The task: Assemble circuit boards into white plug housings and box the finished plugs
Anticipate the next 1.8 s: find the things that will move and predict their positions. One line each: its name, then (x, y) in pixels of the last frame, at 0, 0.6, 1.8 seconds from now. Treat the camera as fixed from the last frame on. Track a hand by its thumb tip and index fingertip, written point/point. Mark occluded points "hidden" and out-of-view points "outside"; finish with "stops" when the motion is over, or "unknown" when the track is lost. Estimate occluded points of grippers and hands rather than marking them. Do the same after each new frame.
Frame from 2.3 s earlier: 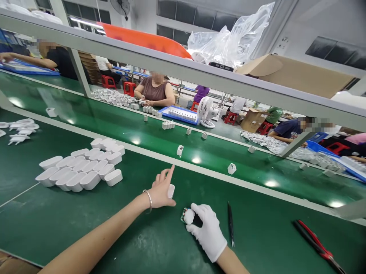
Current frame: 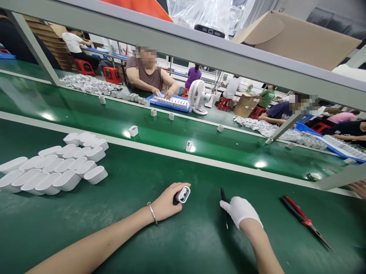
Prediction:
white plug housing: (184, 195) (185, 203) (184, 205)
circuit board with white cap: (185, 194) (185, 203) (184, 205)
black tweezers: (225, 207) (210, 197) (224, 203)
left hand: (178, 204)/(192, 187) (185, 209)/(197, 197) (183, 210)/(195, 199)
right hand: (220, 200)/(229, 210) (197, 195)/(197, 199) (212, 192)/(211, 200)

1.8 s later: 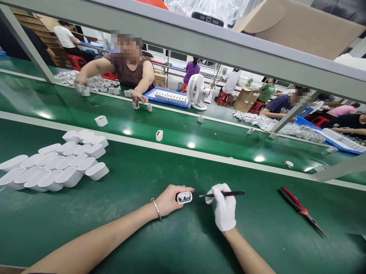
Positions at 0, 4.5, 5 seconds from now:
left hand: (184, 203)/(195, 191) (85, 132)/(82, 130) (10, 162)/(2, 160)

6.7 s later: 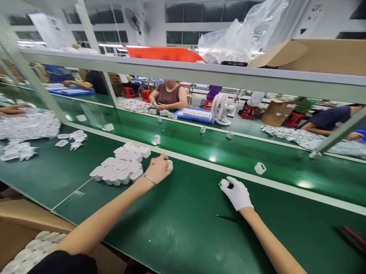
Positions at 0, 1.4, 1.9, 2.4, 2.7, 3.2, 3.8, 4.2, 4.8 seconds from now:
black tweezers: (228, 218) (228, 218) (228, 218) (228, 218) (228, 218) (228, 218) (228, 218) (230, 214) (218, 202)
white plug housing: (169, 165) (203, 210) (205, 211) (206, 212) (208, 213) (208, 219) (209, 218) (205, 206) (208, 211)
circuit board with white cap: (224, 183) (215, 214) (214, 217) (212, 216) (216, 217) (215, 221) (211, 223) (204, 207) (208, 214)
left hand: (170, 172)/(168, 174) (198, 218)/(212, 200) (200, 215)/(213, 201) (201, 215)/(212, 200) (204, 218)/(214, 201) (210, 227)/(216, 207) (211, 229)/(217, 206) (202, 215)/(211, 199) (205, 219)/(212, 206)
right hand: (223, 187)/(226, 180) (219, 218)/(217, 205) (218, 220)/(217, 208) (217, 220)/(213, 207) (222, 217)/(219, 194) (216, 218)/(208, 204) (214, 214)/(209, 206) (235, 218)/(233, 213) (226, 207)/(220, 205)

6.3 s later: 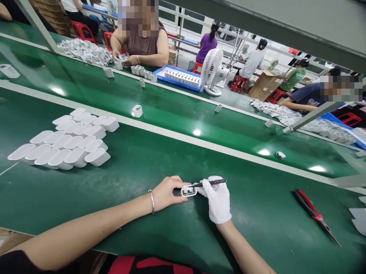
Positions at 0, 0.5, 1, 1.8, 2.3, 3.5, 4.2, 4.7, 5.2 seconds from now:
black tweezers: (208, 183) (214, 184) (215, 185) (213, 185) (209, 184) (213, 183) (218, 194) stops
white plug housing: (189, 191) (188, 192) (188, 193) (189, 194) (189, 196) (188, 199) (165, 215) (224, 142) (203, 130)
circuit board with white cap: (189, 191) (189, 191) (189, 191) (189, 191) (190, 191) (189, 191) (186, 193) (227, 138) hidden
white plug housing: hidden hidden hidden hidden hidden hidden hidden (87, 149) (143, 156)
circuit board with white cap: (280, 155) (280, 155) (280, 155) (280, 155) (280, 155) (280, 155) (280, 155) (280, 155) (176, 139)
left hand: (186, 200)/(193, 188) (187, 202)/(192, 187) (187, 202)/(192, 187) (188, 201)/(194, 186) (188, 201)/(193, 186) (187, 201)/(194, 186) (139, 160)/(137, 143) (101, 148)/(107, 140) (132, 160)/(154, 145)
right hand: (204, 179)/(211, 180) (213, 180)/(217, 180) (212, 181)/(217, 181) (209, 181)/(214, 181) (208, 180)/(214, 180) (209, 179)/(215, 180) (191, 200)/(189, 183) (223, 140)/(225, 141) (192, 131)/(194, 132)

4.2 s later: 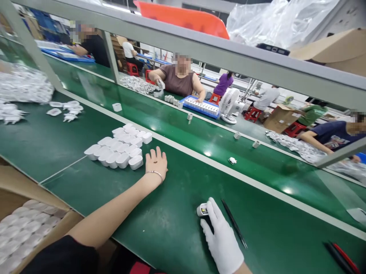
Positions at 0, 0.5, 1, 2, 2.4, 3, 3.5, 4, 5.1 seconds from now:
black tweezers: (234, 222) (234, 222) (234, 222) (234, 222) (234, 222) (234, 222) (234, 222) (233, 214) (218, 195)
white plug housing: (203, 209) (248, 167) (161, 119) stops
circuit board with white cap: (204, 209) (244, 163) hidden hidden hidden hidden hidden hidden hidden
white plug housing: hidden (133, 154) (168, 169) (203, 200) (204, 201) (206, 201) (206, 201) (205, 196) (203, 205)
circuit board with white cap: (233, 161) (233, 161) (211, 156) (216, 205) (213, 201) (212, 203) (213, 199) (208, 193) (203, 204)
left hand: (167, 170)/(167, 155) (143, 155)/(146, 149) (163, 169)/(181, 159) (192, 208)/(210, 190) (195, 210)/(212, 194) (198, 209)/(212, 198) (198, 213)/(210, 195) (197, 209)/(207, 198) (197, 223)/(202, 209)
right hand: (208, 218)/(207, 200) (240, 164)/(242, 167) (211, 152)/(212, 153) (209, 215)/(212, 206) (208, 213)/(203, 205) (209, 217)/(205, 205) (204, 222)/(208, 201) (231, 214)/(230, 210) (214, 196)/(215, 199)

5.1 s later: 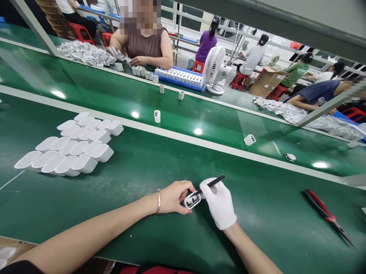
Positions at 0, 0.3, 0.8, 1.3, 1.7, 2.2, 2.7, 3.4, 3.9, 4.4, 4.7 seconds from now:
black tweezers: (209, 185) (220, 187) (221, 224) (221, 224) (221, 224) (221, 224) (221, 224) (221, 224) hidden hidden hidden
white plug housing: (193, 200) (190, 202) (176, 198) (255, 134) (230, 134) stops
white plug housing: hidden hidden hidden hidden (162, 151) (166, 154) (175, 162) (183, 180) (186, 192) (186, 193) (187, 195)
circuit board with white cap: (290, 157) (290, 157) (290, 157) (290, 157) (270, 153) (218, 185) (223, 190) (218, 195) (199, 198) (197, 198) (196, 199)
left hand: (190, 213)/(195, 197) (189, 217)/(195, 197) (115, 146)/(115, 142) (120, 147)/(129, 142) (161, 163)/(172, 149) (170, 161)/(166, 142) (177, 173)/(178, 154) (180, 187)/(191, 168) (182, 197)/(196, 180) (183, 199)/(197, 182) (184, 200)/(197, 186)
right hand: (205, 182)/(207, 184) (217, 183)/(219, 187) (194, 178)/(193, 179) (231, 135)/(241, 128) (264, 150)/(266, 152) (222, 185)/(224, 160) (228, 197)/(219, 176) (219, 196)/(215, 186) (201, 203)/(197, 195) unknown

